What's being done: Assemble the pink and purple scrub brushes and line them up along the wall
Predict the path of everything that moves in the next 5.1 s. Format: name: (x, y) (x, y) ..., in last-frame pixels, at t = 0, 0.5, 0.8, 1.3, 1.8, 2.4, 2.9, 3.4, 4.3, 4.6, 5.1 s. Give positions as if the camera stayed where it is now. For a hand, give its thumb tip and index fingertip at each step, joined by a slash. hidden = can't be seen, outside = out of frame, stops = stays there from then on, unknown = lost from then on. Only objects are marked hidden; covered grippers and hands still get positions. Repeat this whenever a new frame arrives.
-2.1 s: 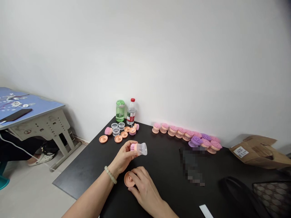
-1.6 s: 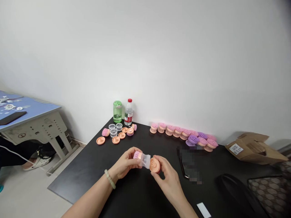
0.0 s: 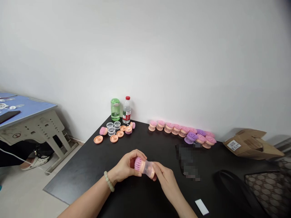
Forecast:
pink scrub brush with clear body: (143, 167) (142, 161) (141, 161) (141, 161) (143, 162) (149, 155) (178, 135) (181, 133) stops
peach round cap: (153, 172) (152, 163) (150, 164) (151, 163) (151, 166) (153, 162) (176, 140) (178, 138) stops
pink brush head: (103, 131) (103, 131) (103, 131) (103, 131) (103, 131) (103, 131) (103, 131) (103, 131) (106, 133) (121, 137) (124, 140)
peach round cap: (98, 139) (98, 139) (98, 139) (98, 139) (98, 139) (98, 139) (98, 139) (98, 139) hidden hidden (126, 150)
peach round cap: (114, 139) (114, 139) (114, 139) (114, 139) (114, 139) (114, 139) (114, 139) (114, 139) (114, 139) (127, 145) (135, 146)
left hand: (146, 179)/(145, 161) (145, 170)/(143, 156) (144, 168)/(142, 155) (145, 169)/(143, 155) (146, 169)/(144, 156) (147, 170)/(144, 154) (141, 165)/(142, 152) (140, 165)/(141, 152) (109, 135)/(106, 129) (123, 144)/(121, 137) (122, 144)/(125, 142)
right hand: (153, 163)/(147, 168) (151, 168)/(150, 154) (151, 168)/(153, 150) (150, 167)/(150, 155) (149, 164)/(147, 158) (152, 163)/(148, 153) (177, 136)/(181, 134) (181, 136)/(186, 135) (142, 166)/(141, 169) (142, 166)/(141, 169) (144, 165)/(141, 164)

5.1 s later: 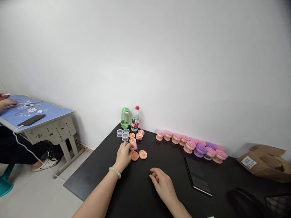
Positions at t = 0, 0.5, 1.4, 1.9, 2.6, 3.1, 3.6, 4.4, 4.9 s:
pink brush head: (134, 146) (135, 149) (158, 170) (158, 172) (175, 170) (163, 174) (166, 173) (168, 172) (165, 173)
clear plastic brush body: (125, 137) (125, 137) (127, 136) (128, 136) (157, 164) (155, 170) (158, 165) (160, 164) (157, 168)
left hand: (131, 150)/(134, 148) (135, 152)/(135, 146) (135, 141)/(134, 132) (128, 138)/(128, 139) (164, 179)/(155, 161) (164, 192)/(155, 171) (161, 176)/(160, 167) (156, 168)/(158, 164) (159, 170)/(157, 169)
right hand: (153, 173)/(150, 172) (152, 177)/(149, 176) (154, 176)/(154, 165) (155, 180)/(153, 166) (169, 173)/(172, 162) (158, 182)/(161, 164) (160, 179)/(162, 168) (163, 173)/(162, 169) (160, 179)/(162, 167)

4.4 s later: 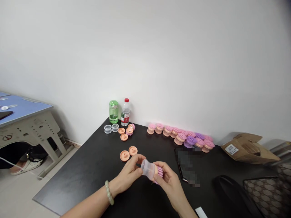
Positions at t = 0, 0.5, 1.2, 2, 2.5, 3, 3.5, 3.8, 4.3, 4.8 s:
pink brush head: (158, 173) (155, 173) (157, 176) (154, 177) (153, 180) (124, 142) (119, 141) (122, 143) (135, 158) (136, 161)
peach round cap: (125, 156) (125, 156) (125, 156) (125, 156) (125, 156) (125, 156) (123, 157) (134, 170) (147, 170) (149, 170)
clear plastic brush body: (148, 169) (145, 172) (149, 172) (147, 175) (146, 179) (128, 150) (125, 146) (127, 149) (142, 166) (144, 166)
left hand: (145, 169)/(148, 162) (148, 170)/(146, 168) (151, 180)/(152, 162) (146, 176)/(148, 179) (148, 186)/(152, 172) (130, 147)/(125, 141) (124, 142)/(121, 139) (128, 146)/(124, 142) (142, 168)/(139, 154) (145, 172)/(139, 159)
right hand: (153, 173)/(152, 167) (150, 178)/(152, 165) (153, 167)/(151, 169) (150, 170)/(151, 169) (148, 176)/(150, 169) (146, 169)/(147, 163) (123, 165)/(119, 153) (136, 176)/(130, 161) (144, 176)/(150, 159) (145, 173)/(150, 164)

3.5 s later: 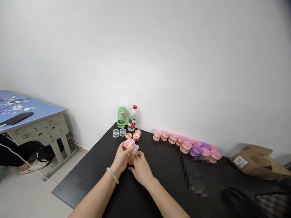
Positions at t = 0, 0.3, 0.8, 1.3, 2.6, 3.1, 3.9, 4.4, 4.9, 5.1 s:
pink brush head: (129, 144) (132, 147) (144, 161) (145, 164) (145, 164) (147, 170) (145, 166) (145, 167) (148, 173) (148, 174)
peach round cap: (131, 160) (142, 173) (155, 174) (157, 173) (157, 173) (160, 179) (159, 172) (158, 173) (161, 181) (162, 181)
clear plastic brush body: (135, 149) (137, 152) (151, 169) (152, 169) (152, 170) (155, 176) (153, 170) (152, 171) (156, 179) (157, 180)
left hand: (134, 145)/(130, 143) (138, 149)/(133, 145) (151, 171)/(147, 158) (155, 175)/(148, 162) (155, 172)/(150, 166) (159, 186)/(150, 168) (156, 177)/(149, 164) (156, 177)/(149, 168) (159, 188)/(154, 171) (159, 189)/(153, 172)
right hand: (131, 168)/(127, 156) (143, 180)/(138, 165) (152, 180)/(158, 163) (153, 177)/(158, 168) (155, 179)/(158, 169) (161, 171)/(158, 169) (154, 176)/(158, 166) (154, 180)/(157, 166) (162, 168)/(155, 172) (164, 165)/(155, 170)

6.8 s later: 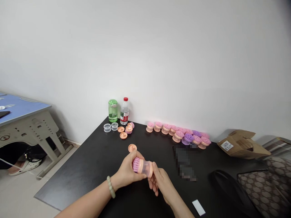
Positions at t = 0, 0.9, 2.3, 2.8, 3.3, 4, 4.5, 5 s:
pink brush head: (138, 165) (135, 158) (139, 163) (143, 173) (141, 162) (164, 140) (170, 132) (170, 133)
peach round cap: (151, 170) (154, 162) (152, 168) (155, 173) (148, 166) (160, 144) (168, 137) (168, 137)
clear plastic brush body: (146, 168) (145, 161) (146, 166) (152, 172) (146, 164) (161, 143) hidden hidden
left hand: (148, 177)/(143, 163) (144, 160)/(143, 158) (148, 176)/(143, 160) (149, 180)/(152, 169) (141, 167)/(141, 153) (138, 164)/(142, 150) (136, 162)/(141, 149) (126, 144)/(123, 138)
right hand: (151, 159)/(148, 179) (151, 168)/(152, 153) (147, 169)/(147, 169) (150, 160)/(147, 177) (148, 170)/(144, 157) (162, 142)/(163, 137) (170, 133)/(172, 130) (137, 135)/(131, 129)

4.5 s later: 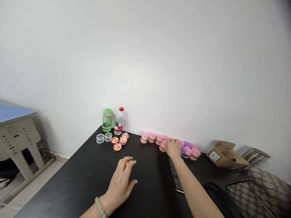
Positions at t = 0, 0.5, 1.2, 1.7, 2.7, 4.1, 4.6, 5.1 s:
pink brush head: (123, 140) (123, 140) hidden hidden (151, 175) (151, 181) (148, 187) (151, 185)
clear plastic brush body: (100, 139) (100, 139) (100, 139) (100, 136) (141, 176) (141, 180) (138, 185) (141, 183)
left hand: (131, 178)/(137, 163) (121, 157)/(118, 151) (113, 152)/(111, 145) (106, 136)/(104, 133) (142, 176)/(144, 173) (145, 187)/(145, 174) (138, 169)/(140, 192) (146, 195)/(146, 176)
right hand: (164, 145)/(166, 141) (132, 147)/(126, 141) (133, 154)/(132, 150) (152, 170)/(144, 165) (151, 179)/(153, 168) (146, 182)/(146, 176) (147, 189)/(142, 184) (145, 189)/(149, 170)

